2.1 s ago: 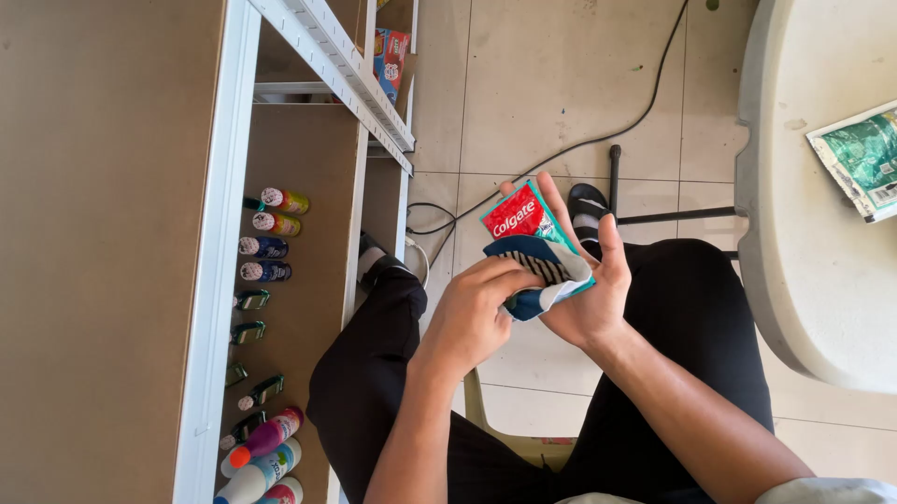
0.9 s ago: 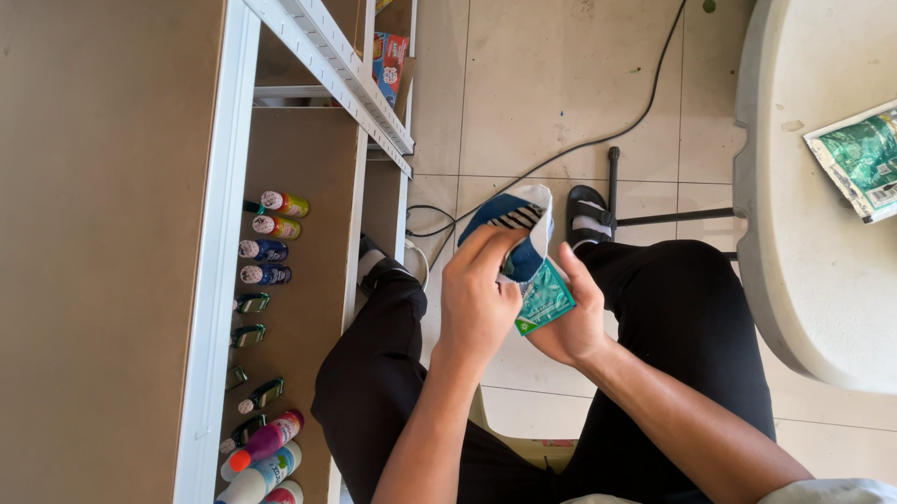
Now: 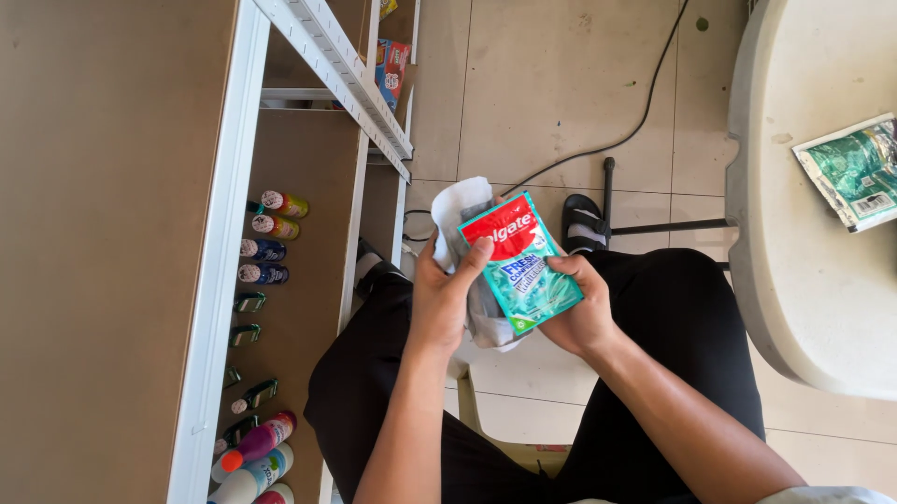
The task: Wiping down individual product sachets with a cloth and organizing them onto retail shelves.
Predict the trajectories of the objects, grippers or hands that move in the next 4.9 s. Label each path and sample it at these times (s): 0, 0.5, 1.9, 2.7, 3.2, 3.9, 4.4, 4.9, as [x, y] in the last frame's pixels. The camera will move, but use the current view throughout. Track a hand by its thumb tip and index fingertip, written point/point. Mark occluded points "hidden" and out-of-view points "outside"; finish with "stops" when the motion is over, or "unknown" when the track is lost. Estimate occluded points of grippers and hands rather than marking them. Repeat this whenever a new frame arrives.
blue and white striped cloth: [462, 238] [464, 258] [473, 222] [486, 228] [487, 229] [493, 285] [481, 239] [505, 241]
teal and red Colgate sachet: [520, 265] [492, 287] [518, 280] [519, 286] [520, 284] [526, 266] [526, 284] [532, 293]
left hand: [499, 243]/[484, 220] [494, 255]/[480, 246] [478, 243]/[482, 230] [478, 251]/[501, 239] [482, 257]/[498, 242] [501, 251]/[488, 259] [494, 248]/[494, 235] [505, 261]/[524, 253]
right hand: [555, 266]/[521, 243] [497, 290]/[475, 230] [541, 270]/[501, 237] [538, 274]/[497, 233] [543, 271]/[498, 236] [546, 270]/[505, 241] [542, 277]/[498, 220] [570, 240]/[502, 236]

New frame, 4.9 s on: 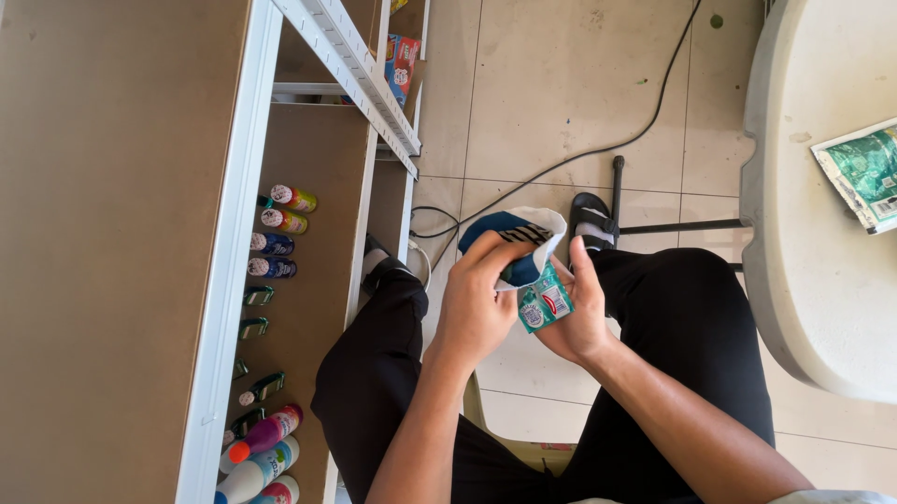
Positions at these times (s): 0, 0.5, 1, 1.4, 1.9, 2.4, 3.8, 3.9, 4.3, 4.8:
blue and white striped cloth: [516, 242] [538, 257] [543, 255] [558, 267] [555, 261] [564, 265] [472, 226] [464, 224] stops
teal and red Colgate sachet: [541, 295] [523, 234] [514, 217] [517, 222] [513, 220] [525, 217] [527, 275] stops
left hand: [515, 262]/[535, 254] [520, 274]/[549, 268] [537, 273]/[562, 271] [542, 285]/[570, 288] [543, 278]/[577, 279] [551, 280]/[579, 285] [466, 247]/[484, 230] [456, 240]/[474, 228] [454, 247]/[473, 232] [456, 248]/[475, 234]
right hand: [582, 243]/[512, 236] [612, 222]/[520, 237] [599, 215]/[519, 215] [608, 207]/[539, 241] [594, 226]/[533, 209] [620, 203]/[533, 177] [557, 277]/[511, 258] [558, 281]/[512, 260] [561, 284]/[512, 253] [557, 286]/[507, 249]

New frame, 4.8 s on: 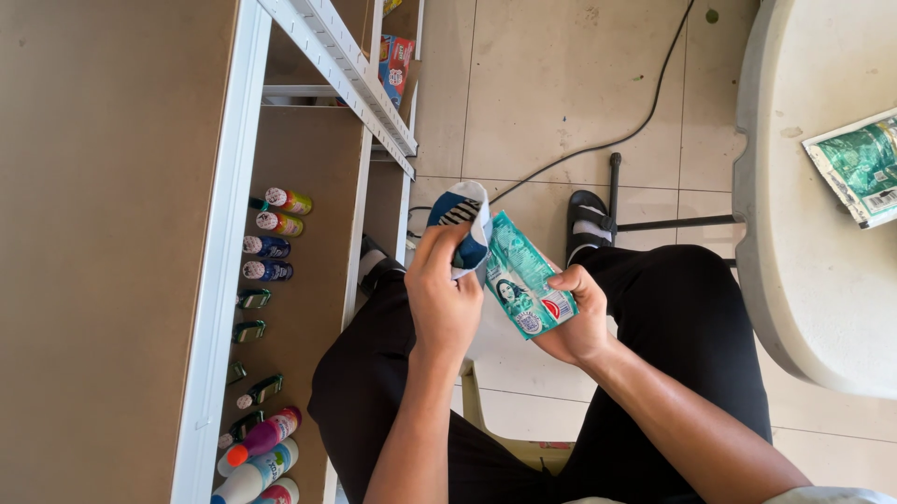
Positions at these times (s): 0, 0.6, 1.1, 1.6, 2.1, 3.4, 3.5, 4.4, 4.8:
blue and white striped cloth: [464, 224] [471, 224] [465, 222] [482, 229] [526, 302] [560, 260] [575, 274] [529, 226] [550, 260]
teal and red Colgate sachet: [526, 276] [521, 282] [515, 280] [520, 294] [541, 246] [527, 214] [528, 224] [557, 305] [553, 252]
left hand: [460, 244]/[479, 229] [474, 248]/[491, 234] [466, 244]/[486, 229] [479, 250]/[503, 237] [548, 277]/[527, 282] [546, 278]/[580, 276] [573, 298]/[595, 290] [558, 276]/[556, 239] [562, 276]/[557, 238]
right hand: [559, 284]/[509, 247] [543, 285]/[495, 237] [544, 283]/[492, 242] [543, 290]/[495, 250] [567, 284]/[529, 197] [622, 220]/[545, 220] [630, 216]/[552, 227] [596, 239]/[528, 240] [610, 240]/[542, 231]

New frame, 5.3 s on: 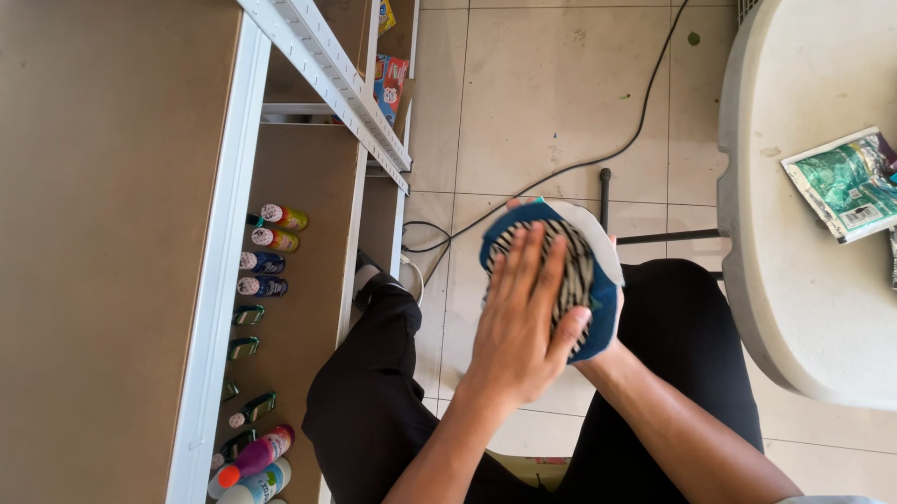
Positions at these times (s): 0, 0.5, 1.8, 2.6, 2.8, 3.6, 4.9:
blue and white striped cloth: [552, 276] [531, 250] [431, 248] [528, 247] [555, 265] [544, 258] [481, 249]
teal and red Colgate sachet: [538, 202] [569, 316] [491, 270] [568, 300] [549, 200] hidden [517, 313]
left hand: [585, 307]/[559, 236] [561, 272]/[538, 210] [477, 262]/[459, 240] [543, 300]/[520, 224] [567, 316]/[550, 241] [564, 321]/[563, 232] [487, 281]/[483, 222]
right hand: [610, 250]/[543, 233] [608, 254]/[540, 234] [558, 270]/[550, 209] [590, 250]/[542, 242] [620, 231]/[573, 235] [610, 233]/[539, 228] [540, 307]/[498, 286]

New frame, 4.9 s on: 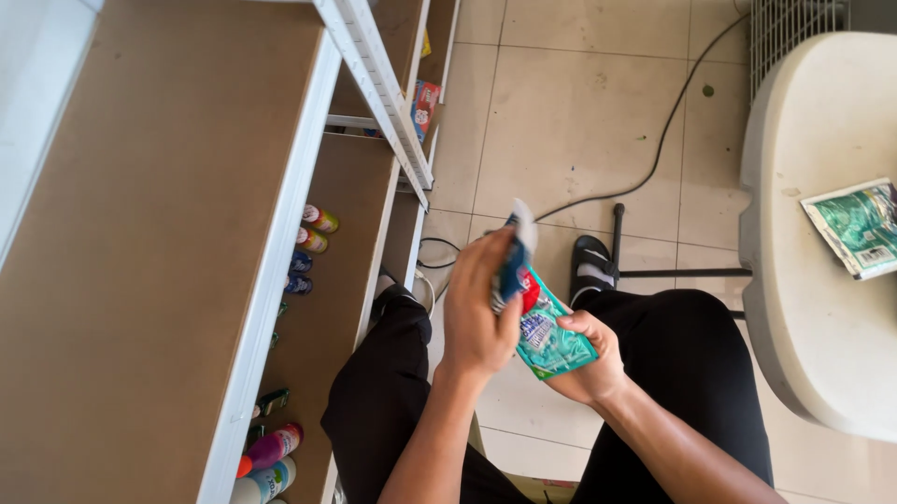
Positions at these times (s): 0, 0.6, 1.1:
blue and white striped cloth: [513, 256] [379, 275] hidden
teal and red Colgate sachet: [544, 325] [474, 318] [74, 439]
left hand: [519, 286]/[516, 232] [414, 281]/[396, 259] [353, 230]/[342, 219]
right hand: [566, 320]/[525, 298] [501, 328]/[488, 256] outside/[40, 418]

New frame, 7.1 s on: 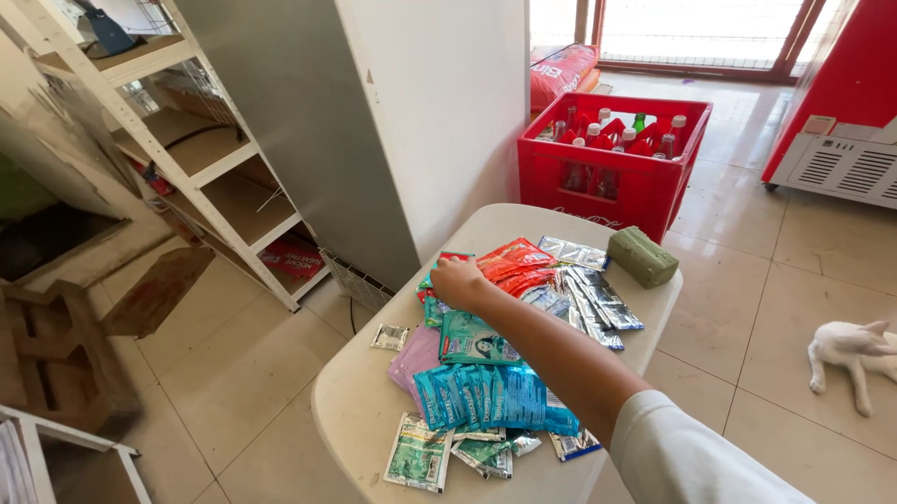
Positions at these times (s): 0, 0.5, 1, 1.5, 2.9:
teal and red Colgate sachet: [446, 269] [381, 292] outside outside outside
right hand: [439, 288]/[441, 283] [401, 280]/[406, 283] outside outside outside

